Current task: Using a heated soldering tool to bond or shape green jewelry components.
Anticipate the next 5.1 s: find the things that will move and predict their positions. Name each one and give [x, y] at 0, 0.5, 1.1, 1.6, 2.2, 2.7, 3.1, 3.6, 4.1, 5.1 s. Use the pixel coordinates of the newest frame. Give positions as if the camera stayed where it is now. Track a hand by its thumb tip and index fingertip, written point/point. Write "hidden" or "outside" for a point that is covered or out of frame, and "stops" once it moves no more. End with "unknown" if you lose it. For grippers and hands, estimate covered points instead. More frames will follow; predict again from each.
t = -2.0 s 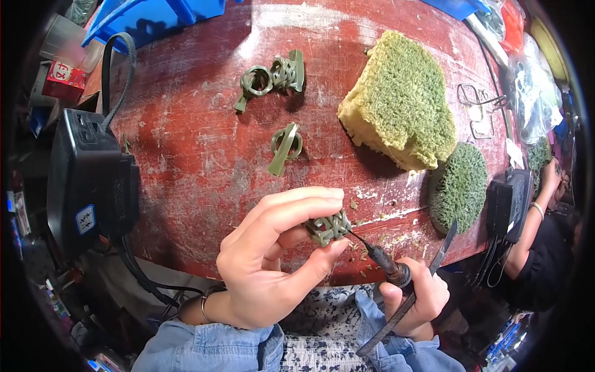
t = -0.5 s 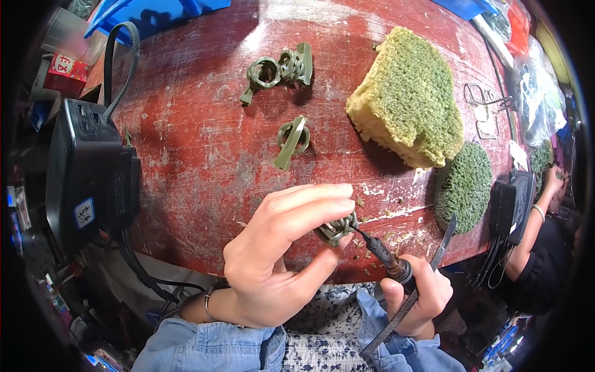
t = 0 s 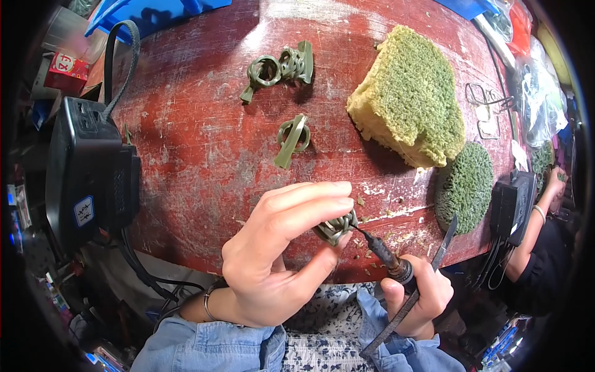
green wax lattice ring: [337, 227] [334, 227] [342, 229] [344, 227] [339, 224] [342, 234] [347, 243] [337, 233] stops
black soldering iron: [396, 266] [396, 265] [400, 268] [402, 268] [413, 275] [436, 304] [463, 258] [424, 279] [400, 273] [398, 271]
long thin metal carving blade: [416, 290] [415, 290] [419, 292] [421, 291] [425, 295] [438, 300] [457, 292] [434, 298] [417, 294] [415, 293]
left hand: [339, 241]/[338, 202] [340, 240]/[339, 201] [340, 243]/[341, 203] [343, 241]/[345, 201] [338, 242]/[333, 192] [340, 249]/[340, 208] [348, 259]/[345, 220] [341, 249]/[335, 210] [342, 241]/[341, 207] unknown
right hand: [368, 281]/[398, 260] [369, 281]/[399, 260] [368, 282]/[400, 261] [372, 282]/[401, 261] [391, 292]/[402, 265] [455, 323]/[403, 309] [450, 266]/[450, 245] [392, 291]/[418, 264] [369, 288]/[401, 264] [369, 286]/[399, 262]

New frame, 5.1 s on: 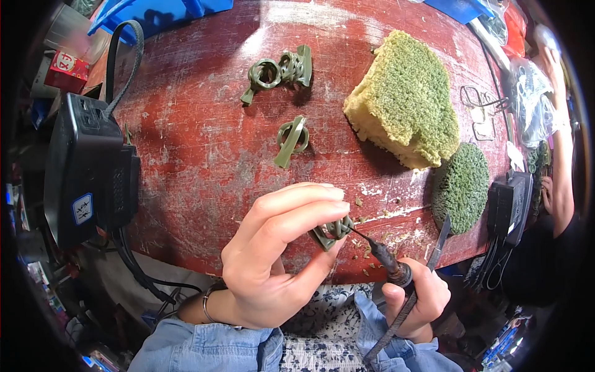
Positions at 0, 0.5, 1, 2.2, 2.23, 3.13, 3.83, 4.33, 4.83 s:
green wax lattice ring: [334, 229] [332, 229] [334, 229] [380, 264] [385, 266] [416, 283] [413, 277] [412, 276] [405, 273]
black soldering iron: [396, 272] [396, 274] [391, 271] [459, 276] [467, 285] [493, 318] [481, 327] [474, 331] [480, 315]
long thin metal carving blade: [414, 293] [414, 293] [413, 291] [454, 273] [460, 280] [466, 305] [469, 309] [466, 308] [469, 295]
right hand: [368, 286]/[398, 262] [368, 288]/[396, 265] [364, 286]/[395, 262] [434, 283]/[422, 247] [441, 288]/[427, 248] [449, 315]/[437, 286] [444, 292]/[438, 269] [449, 291]/[441, 265] [448, 276]/[447, 251]

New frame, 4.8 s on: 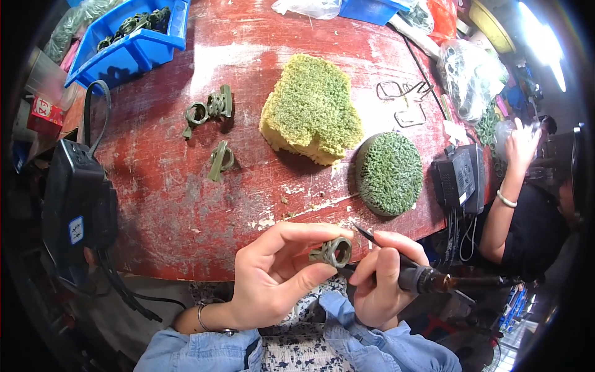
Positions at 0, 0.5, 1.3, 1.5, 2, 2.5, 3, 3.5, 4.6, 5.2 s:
green wax lattice ring: [335, 252] [332, 253] [312, 234] [305, 230] [305, 227] [305, 227] [302, 226] [298, 222] [300, 237] [300, 245]
black soldering iron: [433, 281] [426, 297] [370, 269] [360, 266] [358, 264] [357, 264] [357, 264] [365, 266] [424, 283] [411, 291]
long thin metal carving blade: [413, 264] [406, 278] [380, 279] [375, 278] [374, 278] [373, 278] [373, 278] [377, 279] [400, 270] [391, 271]
left hand: [331, 270]/[332, 232] [334, 266]/[328, 232] [314, 252]/[304, 214] [308, 246]/[296, 210] [305, 242]/[293, 206] [305, 243]/[294, 204] [304, 244]/[291, 202] [300, 242]/[289, 199] [303, 257]/[304, 244] [302, 258]/[304, 242]
right hand: [383, 250]/[377, 228] [375, 267]/[370, 246] [346, 284]/[358, 259] [340, 281]/[354, 259] [337, 280]/[353, 257] [337, 279]/[353, 256] [336, 280]/[353, 256] [347, 280]/[353, 261] [374, 275]/[355, 257] [351, 263]/[352, 246]

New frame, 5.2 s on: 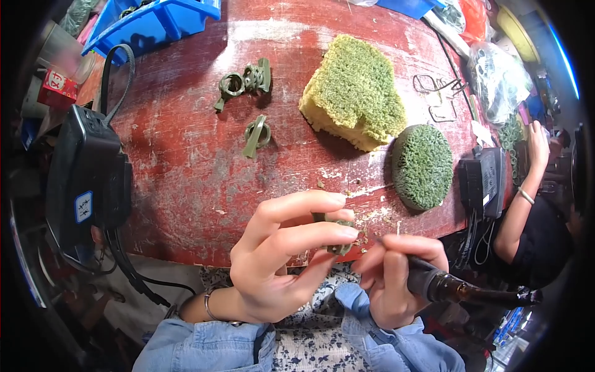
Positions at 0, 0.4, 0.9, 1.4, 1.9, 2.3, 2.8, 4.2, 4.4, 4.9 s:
green wax lattice ring: [338, 233] [340, 236] [228, 184] [276, 237] [279, 254] [284, 264] [295, 273] [278, 245] [275, 252] [264, 237]
green wax lattice ring: [258, 135] [258, 135] [258, 135] [339, 221] [352, 244] [357, 256] [371, 260] [341, 230] [344, 230] [325, 215]
black soldering iron: [445, 287] [445, 275] [430, 248] [403, 238] [478, 266] [467, 276] [452, 220] [413, 254] [460, 244] [412, 176]
long thin metal carving blade: [428, 266] [432, 259] [438, 243] [435, 208] [465, 252] [460, 254] [442, 209] [426, 214] [468, 228] [425, 222]
left hand: [336, 247]/[347, 230] [331, 250]/[344, 220] [264, 159]/[251, 139] [335, 234]/[331, 203] [348, 274]/[343, 219] [350, 277]/[357, 226] [361, 282]/[365, 233] [338, 244]/[331, 213] [328, 242]/[325, 220] [309, 231]/[309, 209]
right hand: [389, 255]/[390, 237] [391, 249]/[392, 234] [385, 230]/[379, 223] [353, 232]/[363, 209] [427, 250]/[409, 234] [417, 253]/[405, 237] [410, 224]/[389, 230] [359, 250]/[361, 230] [420, 230]/[429, 214] [400, 195]/[425, 174]

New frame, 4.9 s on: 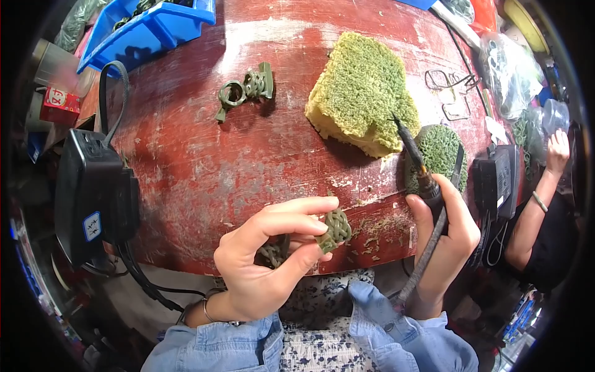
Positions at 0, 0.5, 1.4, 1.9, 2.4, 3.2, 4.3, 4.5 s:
green wax lattice ring: [273, 252] [273, 254] [268, 248] [269, 248] [291, 272] [276, 255] [273, 260] [272, 258]
green wax lattice ring: [335, 229] [331, 223] [327, 221] [329, 222] [357, 242] [348, 231] [329, 211] [330, 211]
black soldering iron: [426, 182] [401, 255] [386, 264] [394, 264] [409, 253] [413, 254] [389, 259] [389, 258]
long thin metal carving blade: [438, 232] [413, 275] [406, 277] [409, 279] [417, 265] [418, 277] [410, 278] [409, 279]
left hand: [319, 244]/[318, 224] [319, 238]/[316, 223] [315, 235]/[299, 222] [317, 238]/[305, 220] [330, 248]/[342, 227] [336, 247]/[318, 216] [318, 238]/[315, 218] unknown
right hand: [413, 202]/[440, 181] [364, 272]/[398, 249] [354, 278]/[389, 255] [354, 279]/[388, 253] [353, 268]/[373, 235] [372, 269]/[394, 228] [360, 275]/[389, 252] [358, 274]/[387, 252]

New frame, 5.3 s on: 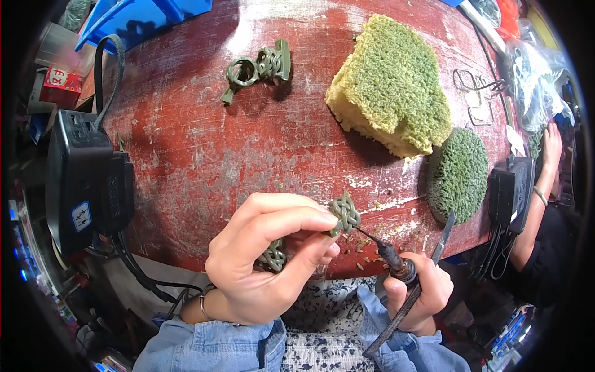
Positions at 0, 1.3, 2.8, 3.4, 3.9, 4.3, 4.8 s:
green wax lattice ring: [271, 257] [271, 255] [275, 261] [276, 259] [276, 255] [274, 274] [280, 279]
green wax lattice ring: [344, 214] [342, 214] [339, 212] [343, 212] [343, 211] [344, 227] [343, 221]
black soldering iron: [400, 267] [445, 200] [399, 263] [403, 264] [425, 261] [454, 233] [414, 272]
long thin metal carving blade: [418, 288] [456, 248] [418, 286] [421, 286] [433, 286] [457, 262] [427, 290]
left hand: [321, 231]/[318, 223] [320, 231]/[318, 226] [324, 236]/[324, 220] [312, 232]/[319, 227] [317, 228]/[318, 222] [331, 251]/[329, 242] [326, 251]/[337, 238]
right hand: [368, 282]/[398, 259] [424, 220]/[455, 209] [368, 277]/[402, 256] [371, 278]/[403, 257] [388, 274]/[417, 245] [426, 239]/[447, 223] [400, 284]/[409, 259]

